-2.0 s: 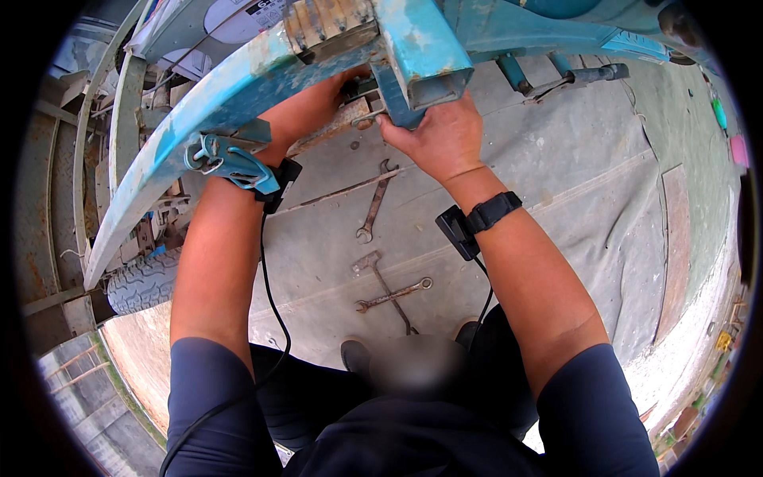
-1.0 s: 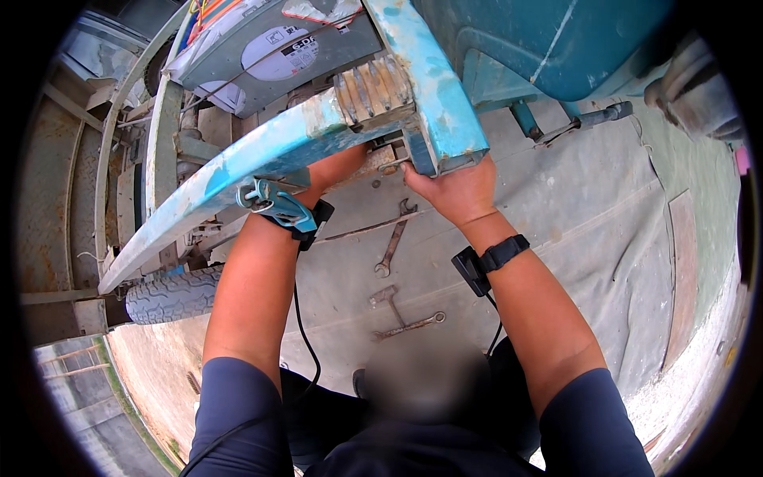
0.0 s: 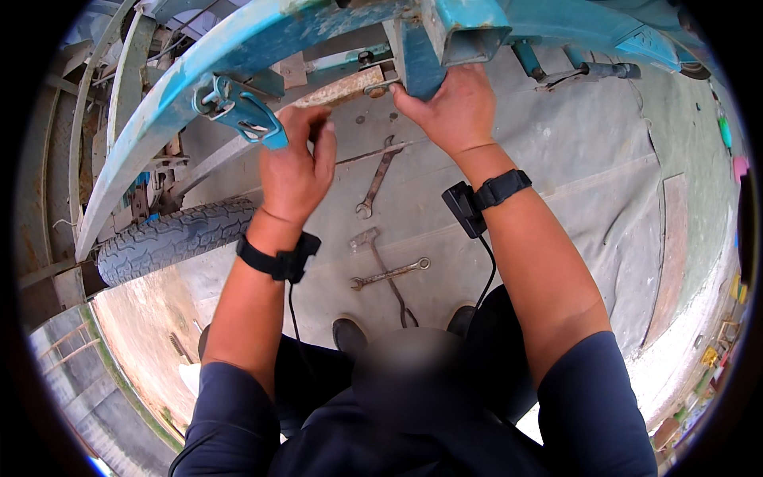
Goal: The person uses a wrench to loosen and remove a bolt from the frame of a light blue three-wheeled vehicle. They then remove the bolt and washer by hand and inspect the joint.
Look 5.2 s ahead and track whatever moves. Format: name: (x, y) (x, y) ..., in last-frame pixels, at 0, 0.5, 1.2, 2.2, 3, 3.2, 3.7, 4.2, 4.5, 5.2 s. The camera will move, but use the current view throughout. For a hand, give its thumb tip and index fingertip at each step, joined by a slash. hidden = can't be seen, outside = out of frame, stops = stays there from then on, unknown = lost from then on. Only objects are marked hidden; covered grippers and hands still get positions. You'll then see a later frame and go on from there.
small hammer with a looped metal handle: (387, 275) (387, 275) (380, 257) (349, 409) hidden hidden hidden outside outside outside
left hand: (330, 127)/(327, 117) (373, 289)/(374, 276) (388, 256)/(379, 258) (377, 322)/(383, 311) unknown
right hand: (397, 90)/(424, 56) (396, 87)/(427, 59) (399, 97)/(428, 62) (408, 215)/(425, 197) unknown

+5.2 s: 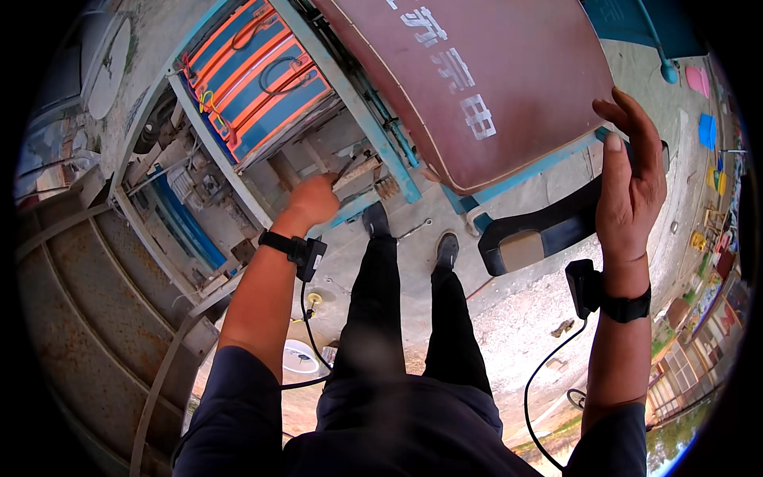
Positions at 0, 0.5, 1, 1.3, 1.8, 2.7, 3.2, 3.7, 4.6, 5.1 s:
small hammer with a looped metal handle: (339, 175) (339, 180) (336, 165) (336, 160) (334, 162) (331, 198) (384, 313) (398, 242) (391, 212) (391, 212)
left hand: (327, 195)/(334, 171) (323, 198)/(332, 175) (324, 196)/(334, 174) (325, 192)/(334, 170) (326, 190)/(334, 169) (328, 252)/(321, 218) (377, 356)/(376, 344) (390, 263)/(388, 258) (364, 205)/(367, 198) (361, 157)/(358, 147)
right hand: (609, 137)/(617, 92) (611, 137)/(616, 93) (615, 139)/(618, 92) (614, 138)/(618, 92) (615, 138)/(617, 94) (617, 139)/(620, 92) (620, 247)/(634, 203) (411, 236)/(412, 228) (382, 158)/(373, 164) (381, 157)/(369, 167)

